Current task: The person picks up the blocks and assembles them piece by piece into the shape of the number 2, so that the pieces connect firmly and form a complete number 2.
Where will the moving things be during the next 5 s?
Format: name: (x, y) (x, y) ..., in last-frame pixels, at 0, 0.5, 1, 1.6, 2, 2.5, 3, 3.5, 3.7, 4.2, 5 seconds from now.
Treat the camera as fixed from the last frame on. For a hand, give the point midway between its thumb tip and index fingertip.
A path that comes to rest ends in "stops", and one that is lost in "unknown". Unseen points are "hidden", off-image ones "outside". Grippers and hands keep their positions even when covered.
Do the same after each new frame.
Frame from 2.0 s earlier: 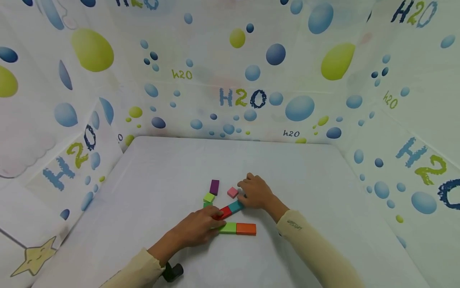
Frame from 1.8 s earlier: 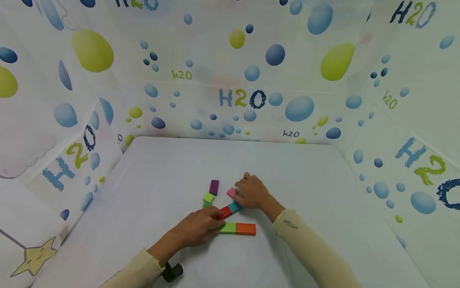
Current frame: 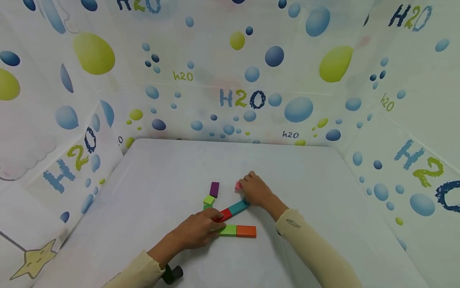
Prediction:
small pink block: (239, 186) (245, 186) (247, 188) (249, 189) stops
right hand: (236, 188) (243, 188) (244, 189) (246, 190) (246, 191) (246, 192) (246, 192) (244, 190) (241, 190) (232, 191) (210, 197)

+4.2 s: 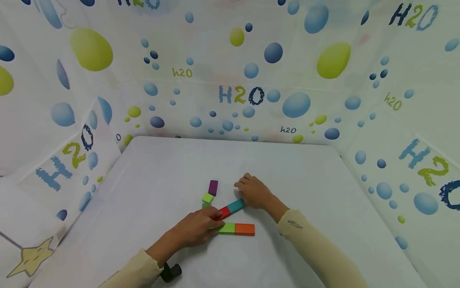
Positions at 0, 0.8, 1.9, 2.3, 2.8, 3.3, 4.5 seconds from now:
small lime green block: (208, 198) (208, 198) (204, 199) (205, 199) (206, 201) (212, 198) (239, 182)
right hand: (231, 190) (208, 196) (202, 202) (203, 203) (203, 204) (207, 198) (233, 182)

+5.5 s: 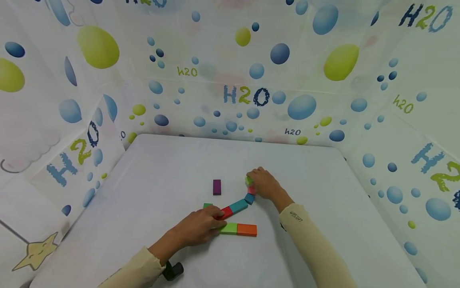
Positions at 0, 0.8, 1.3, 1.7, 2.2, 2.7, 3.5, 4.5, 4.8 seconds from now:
right hand: (244, 181) (244, 181) (243, 184) (243, 184) (243, 183) (236, 185) (218, 187) (215, 191) (216, 191)

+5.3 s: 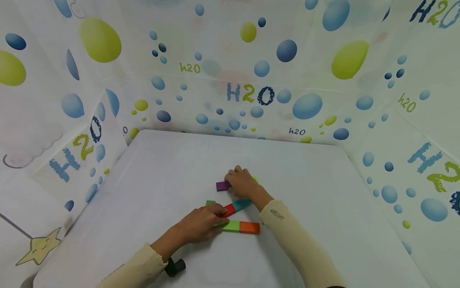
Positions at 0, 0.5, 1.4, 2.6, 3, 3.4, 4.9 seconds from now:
purple rectangular block: (224, 186) (231, 179) (239, 173) (241, 175) stops
left hand: (220, 226) (220, 226) (220, 226) (221, 226) (221, 227) (222, 226) (213, 203)
right hand: (222, 185) (230, 179) (236, 174) (240, 172) (244, 175) (244, 187) (242, 214)

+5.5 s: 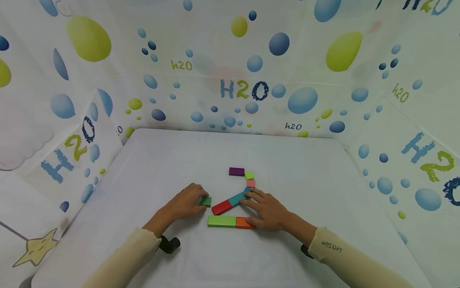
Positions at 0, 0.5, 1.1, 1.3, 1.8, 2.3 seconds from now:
small dark green block: (206, 202) (208, 200) (216, 191) (218, 188) (219, 182) (221, 177)
left hand: (202, 202) (203, 201) (211, 191) (212, 189) (214, 183) (216, 177)

